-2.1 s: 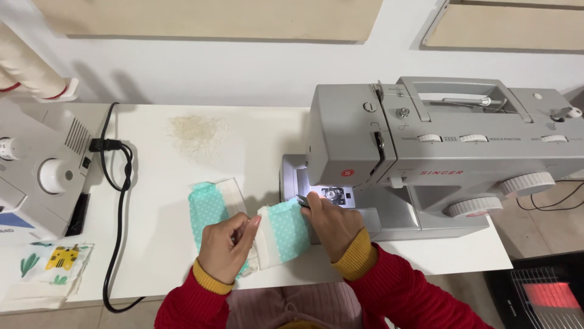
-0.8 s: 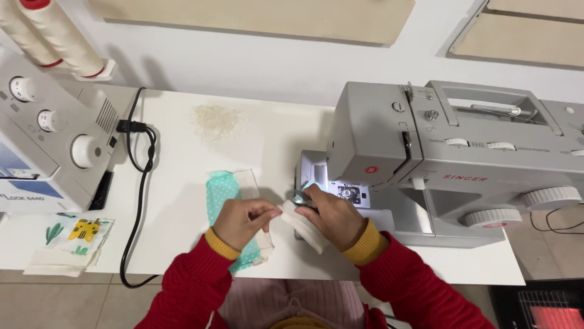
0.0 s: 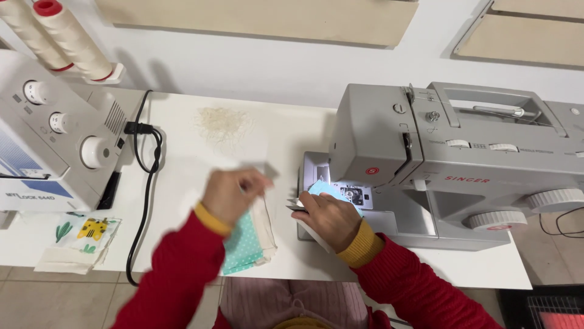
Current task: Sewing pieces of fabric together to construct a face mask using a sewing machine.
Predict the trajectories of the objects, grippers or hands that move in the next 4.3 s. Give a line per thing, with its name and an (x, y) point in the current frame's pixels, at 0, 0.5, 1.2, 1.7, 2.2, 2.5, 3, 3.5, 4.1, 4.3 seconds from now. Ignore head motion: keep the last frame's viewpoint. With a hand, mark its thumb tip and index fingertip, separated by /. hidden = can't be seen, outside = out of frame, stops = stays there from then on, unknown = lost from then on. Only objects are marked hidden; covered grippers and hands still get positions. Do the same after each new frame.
teal polka-dot and cream mask piece: (319, 210) (314, 219) (333, 231) (341, 233) stops
dark metal thread snips: (297, 205) (305, 207) (350, 271) (364, 268) (363, 266) (353, 250) stops
left hand: (265, 183)/(269, 183) (228, 138)/(228, 121) (321, 227)/(318, 225) (326, 194)/(310, 189) (307, 187)/(309, 182) (295, 176)/(296, 172) (312, 188)/(315, 183) (270, 174)/(277, 166) (309, 184)/(309, 178) (309, 180)/(308, 176)
right hand: (295, 217)/(307, 203) (303, 218)/(314, 203) (339, 250)/(337, 234) (353, 248)/(353, 235) (354, 247)/(355, 232) (357, 249)/(355, 224) (356, 246)/(353, 222) stops

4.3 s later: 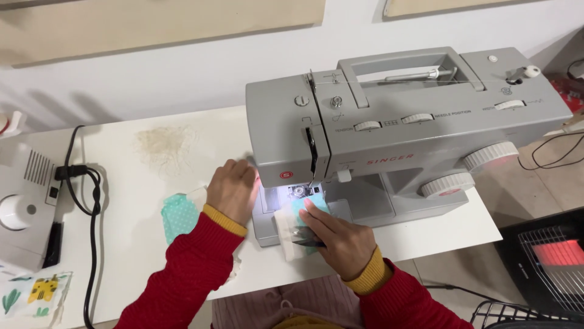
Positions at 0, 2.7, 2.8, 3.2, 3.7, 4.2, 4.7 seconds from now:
teal polka-dot and cream mask piece: (298, 224) (301, 209) (292, 206) (307, 223) (299, 206) stops
dark metal thread snips: (308, 239) (305, 220) (306, 214) (336, 209) (364, 204) hidden hidden
right hand: (316, 233)/(305, 211) (319, 214)/(308, 199) (315, 213)/(305, 196) (322, 206)/(305, 193) (362, 159)/(367, 175) (347, 172)/(347, 178) (340, 175)/(338, 168)

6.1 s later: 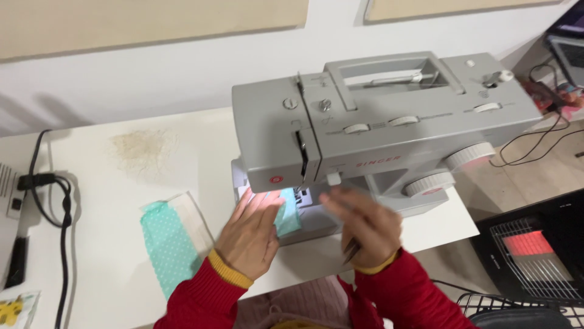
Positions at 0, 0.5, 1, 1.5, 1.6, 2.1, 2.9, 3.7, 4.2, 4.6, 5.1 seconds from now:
teal polka-dot and cream mask piece: (286, 212) (282, 212) (279, 209) (285, 200) (284, 199) (280, 193) (274, 198) (241, 169) (242, 163) (239, 165) (248, 179)
dark metal thread snips: (351, 249) (300, 243) (308, 242) (300, 244) (300, 243) (299, 236) (304, 237) (354, 232) (355, 226) (367, 229) hidden
left hand: (270, 232)/(280, 201) (273, 228)/(278, 194) (268, 221)/(271, 194) (277, 230)/(285, 201) (278, 235)/(282, 203) (281, 234)/(277, 202) (280, 233)/(276, 201) (280, 225)/(270, 196) (275, 227)/(260, 193) (272, 224)/(255, 191) (265, 192)/(254, 189)
right hand: (343, 212)/(327, 197) (313, 231)/(293, 212) (315, 231)/(291, 214) (313, 234)/(291, 215) (310, 233)/(290, 213) (312, 226)/(292, 207) (315, 227)/(288, 204) (354, 196)/(333, 183) (354, 190)/(331, 181) (365, 204)/(347, 191) (348, 185)/(344, 168)

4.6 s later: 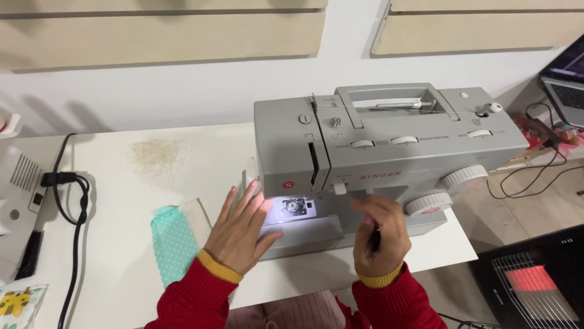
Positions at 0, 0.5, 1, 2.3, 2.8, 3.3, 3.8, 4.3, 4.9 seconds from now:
teal polka-dot and cream mask piece: (255, 174) (261, 187) (268, 202) (262, 244) (256, 251) (255, 251) (253, 251) (252, 249) (251, 245)
dark metal thread snips: (374, 241) hidden hidden (279, 211) (265, 225) (253, 231) (244, 237) stops
left hand: (282, 232)/(267, 199) (276, 201)/(265, 198) (266, 227)/(267, 204) (236, 243)/(229, 251) (246, 239)/(242, 233) (224, 248)/(225, 245) (227, 238)/(222, 237) (231, 239)/(227, 236) (160, 140)/(161, 135)
right hand: (373, 217)/(357, 203) (355, 200)/(353, 183) (383, 196)/(388, 179) (278, 218)/(292, 212) (260, 239)/(270, 223) (253, 245)/(259, 223) (244, 249)/(256, 229) (243, 249)/(253, 231) (245, 265)/(254, 232)

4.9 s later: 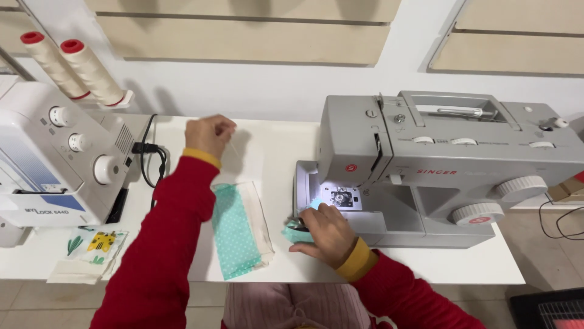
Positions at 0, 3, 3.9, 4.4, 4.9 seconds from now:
teal polka-dot and cream mask piece: (299, 230) hidden (308, 290) outside (356, 323)
dark metal thread snips: (297, 225) hidden hidden outside (397, 319)
right hand: (292, 248)/(304, 219) outside/(354, 289) outside/(342, 309) (369, 317)/(361, 301) (371, 308)/(362, 304)

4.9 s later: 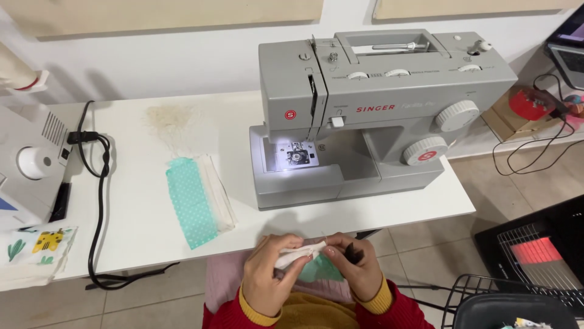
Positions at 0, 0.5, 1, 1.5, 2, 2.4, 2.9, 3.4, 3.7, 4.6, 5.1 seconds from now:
teal polka-dot and cream mask piece: (313, 262) (314, 268) (295, 270) (275, 305) (249, 284) (239, 275) (246, 264) (241, 265) (218, 257) (229, 264) (233, 258)
dark metal thread snips: (352, 254) (358, 238) (397, 222) (303, 214) (162, 95) (179, 125) (167, 114) (163, 100) (166, 134) (261, 229) (266, 225)
left hand: (307, 256)/(296, 241) (305, 276)/(302, 265) (292, 271)/(291, 261) (249, 319)/(246, 315) (229, 306)/(225, 308) (221, 298)/(219, 297) (228, 279)/(229, 284) (222, 288)/(223, 287) (215, 277)/(210, 271) (221, 253)/(204, 252) (233, 252)/(209, 250)
right hand: (328, 249)/(321, 248) (331, 232)/(326, 231) (370, 214)/(365, 210) (286, 219)/(287, 216) (158, 107)/(154, 97) (191, 138)/(189, 135) (177, 112)/(168, 109) (177, 101)/(161, 99) (179, 141)/(165, 136) (231, 240)/(231, 237) (238, 233)/(237, 234)

